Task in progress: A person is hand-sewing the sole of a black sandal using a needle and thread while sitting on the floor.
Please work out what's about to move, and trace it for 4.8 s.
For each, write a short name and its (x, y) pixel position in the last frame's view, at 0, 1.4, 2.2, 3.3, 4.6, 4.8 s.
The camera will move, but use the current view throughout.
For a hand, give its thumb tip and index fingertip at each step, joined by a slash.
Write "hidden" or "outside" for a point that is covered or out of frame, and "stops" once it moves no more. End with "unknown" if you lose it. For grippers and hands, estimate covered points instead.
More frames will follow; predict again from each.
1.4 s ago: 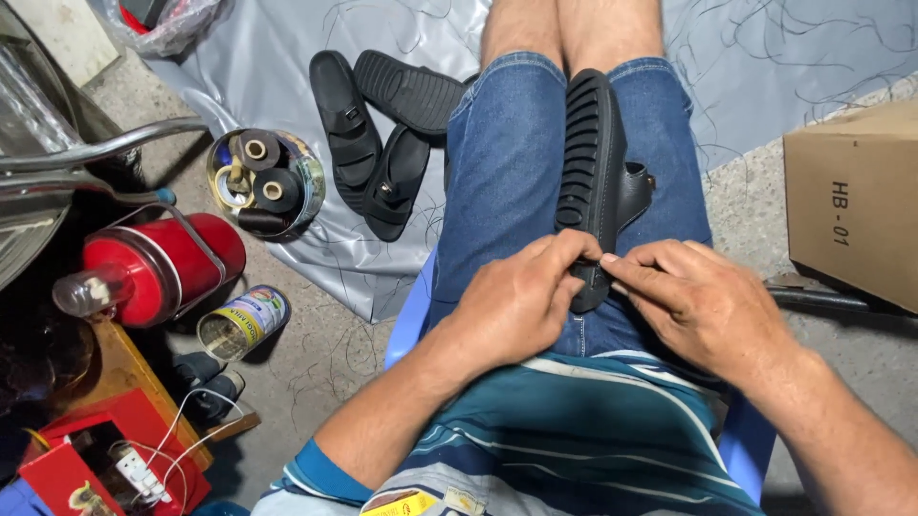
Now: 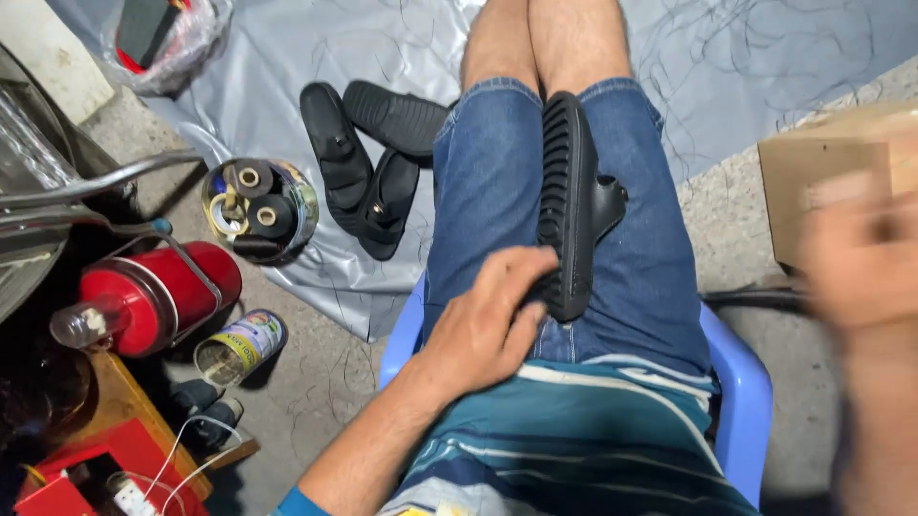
sewing awl needle: hidden (589, 266) (579, 266) (585, 257) (786, 273) (752, 268)
left hand: (541, 310)/(552, 264) (558, 300)/(550, 270) (566, 300)/(562, 274) (546, 282)/(582, 237) (560, 315)/(570, 301) (545, 297)/(560, 252)

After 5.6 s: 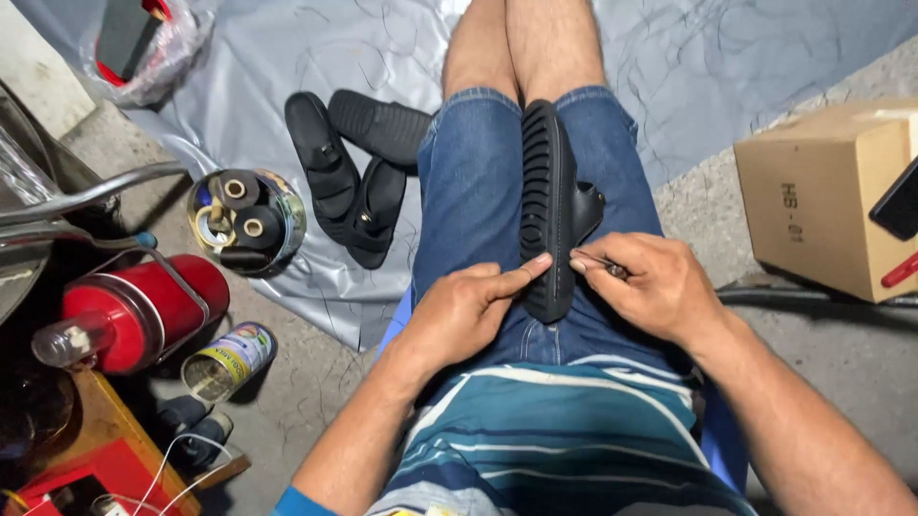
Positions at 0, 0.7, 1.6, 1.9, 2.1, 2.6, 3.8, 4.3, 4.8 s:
sewing awl needle: (602, 264) (570, 267) (557, 265) (546, 264) (568, 260) (564, 257) hidden (623, 264) (604, 254)
left hand: (512, 293)/(540, 273) (549, 301)/(537, 269) (545, 299)/(540, 273) (535, 308)/(544, 280) (476, 313)/(480, 315) (515, 286)/(564, 230) (531, 316)/(548, 306) (518, 327)/(532, 319) (512, 297)/(541, 267)
right hand: (582, 266)/(577, 260) (613, 275)/(564, 261) (594, 271)/(556, 258) (572, 278)/(554, 259) (585, 279)/(570, 256) (580, 284)/(559, 255) (717, 210)/(722, 219) (593, 271)/(589, 261) (576, 251)/(573, 244)

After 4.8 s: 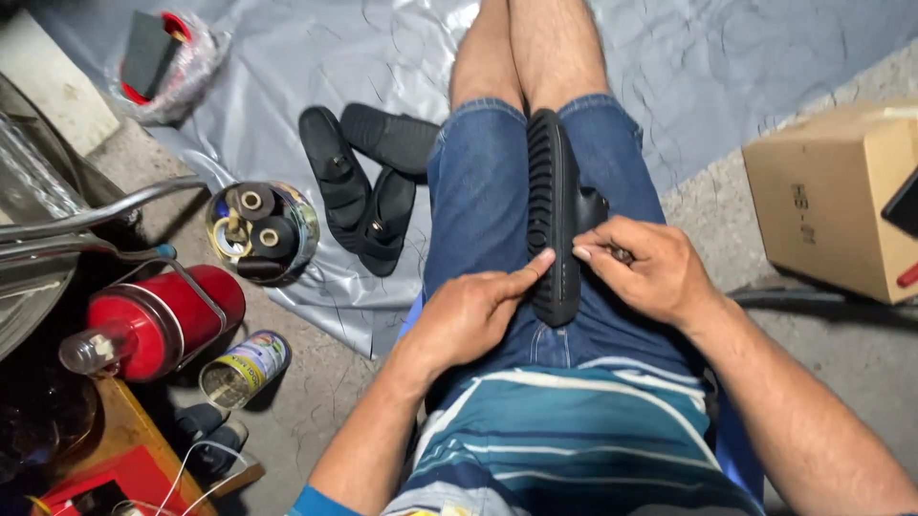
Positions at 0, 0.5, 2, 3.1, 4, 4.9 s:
black sandal with ridged sole: (558, 215) (556, 217) (552, 270) (552, 264) (558, 252) (564, 267)
sewing awl needle: (608, 252) (572, 260) (548, 332) (596, 314) (580, 326) (599, 312)
left hand: (518, 296)/(546, 266) (525, 292)/(521, 258) (550, 367)/(546, 345) (522, 359)/(571, 312) (546, 366)/(554, 357) (512, 494)/(544, 499)
right hand: (580, 250)/(578, 243) (619, 269)/(574, 255) (578, 341)/(561, 328) (661, 364)/(606, 314) (602, 338)/(598, 312) (589, 321)/(587, 307)

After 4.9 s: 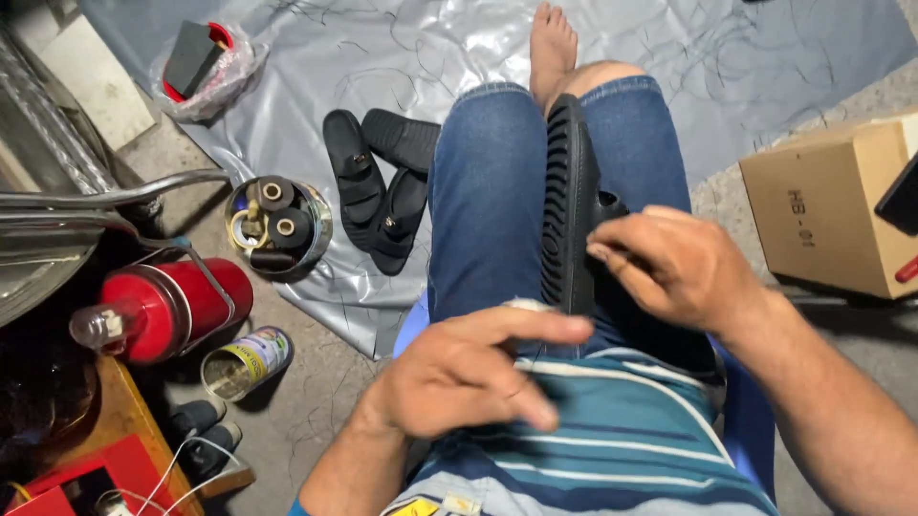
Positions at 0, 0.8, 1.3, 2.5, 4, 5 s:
sewing awl needle: (608, 249) (591, 266) (581, 262) (576, 260) hidden (634, 254)
left hand: (529, 379)/(559, 392) (421, 245)/(418, 230) (565, 294)/(555, 270) (543, 266)/(553, 246) (552, 302)/(571, 285) (528, 290)/(559, 246)
right hand: (599, 258)/(596, 246) (648, 288)/(594, 256) (632, 283)/(585, 255) (615, 282)/(594, 254) (892, 181)/outside (603, 251)/(598, 243)

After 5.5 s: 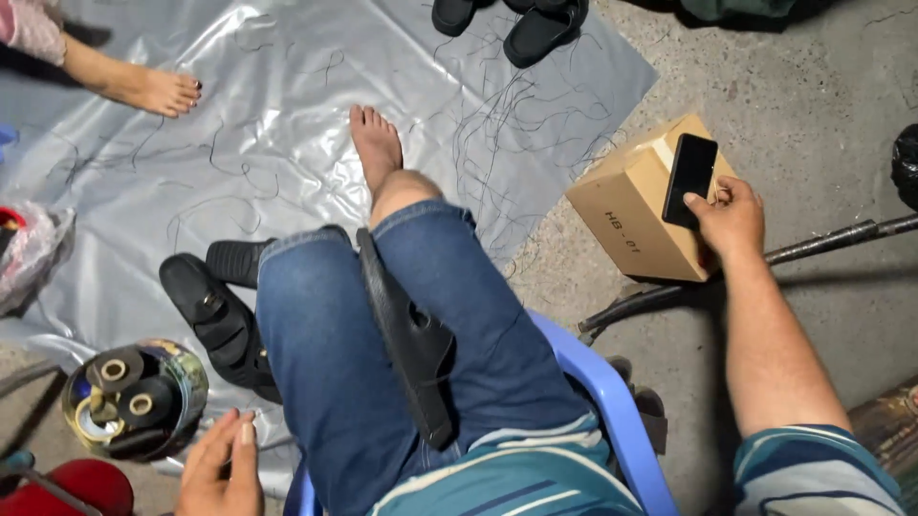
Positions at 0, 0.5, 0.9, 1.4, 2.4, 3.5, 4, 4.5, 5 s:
black sandal with ridged sole: (412, 338) (412, 338) (412, 338) (408, 342) (397, 346) (390, 341) (391, 335) (397, 336) (399, 332)
left hand: (245, 432)/(245, 420) (267, 405)/(272, 390) (274, 423)/(263, 400) (460, 409)/(371, 340) (434, 419)/(358, 360) (403, 427)/(385, 410) (411, 427)/(391, 415) (373, 437)/(377, 423) (386, 416)/(396, 379)
right hand: (692, 197)/(719, 184) (670, 177)/(724, 160) (680, 174)/(744, 159) (515, 339)/(509, 311) (502, 404)/(461, 370) (466, 381)/(412, 377) (452, 390)/(419, 382) (441, 390)/(422, 378) (461, 391)/(427, 376)

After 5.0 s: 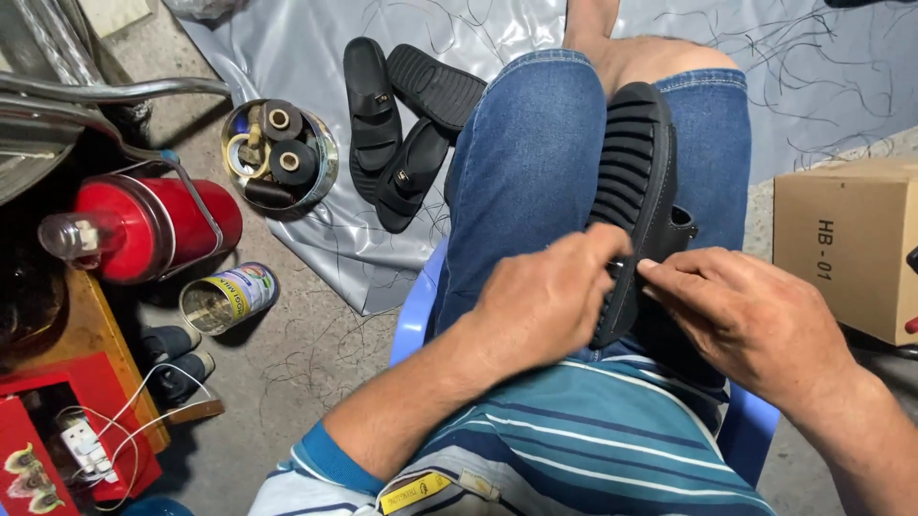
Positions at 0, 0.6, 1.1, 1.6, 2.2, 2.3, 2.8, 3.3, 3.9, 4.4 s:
sewing awl needle: (631, 265) (707, 288) (669, 299) outside (709, 249) (702, 255) (654, 261) (642, 257) (627, 253) (642, 253)
left hand: (602, 277)/(624, 250) (651, 303)/(665, 281) (619, 323)/(632, 310) (595, 306)/(623, 255) (633, 354)/(636, 254) (596, 290)/(623, 247) (449, 206)/(452, 184) (622, 293)/(619, 265) (623, 297)/(626, 269) (615, 308)/(629, 301)
right hand: (667, 298)/(645, 265) (745, 330)/(713, 271) (651, 311)/(649, 299) (881, 245)/outside (673, 246)/(669, 238) (671, 249)/(669, 243) (711, 294)/(663, 250) (692, 297)/(646, 249) (661, 264)/(652, 252) (686, 286)/(651, 247)

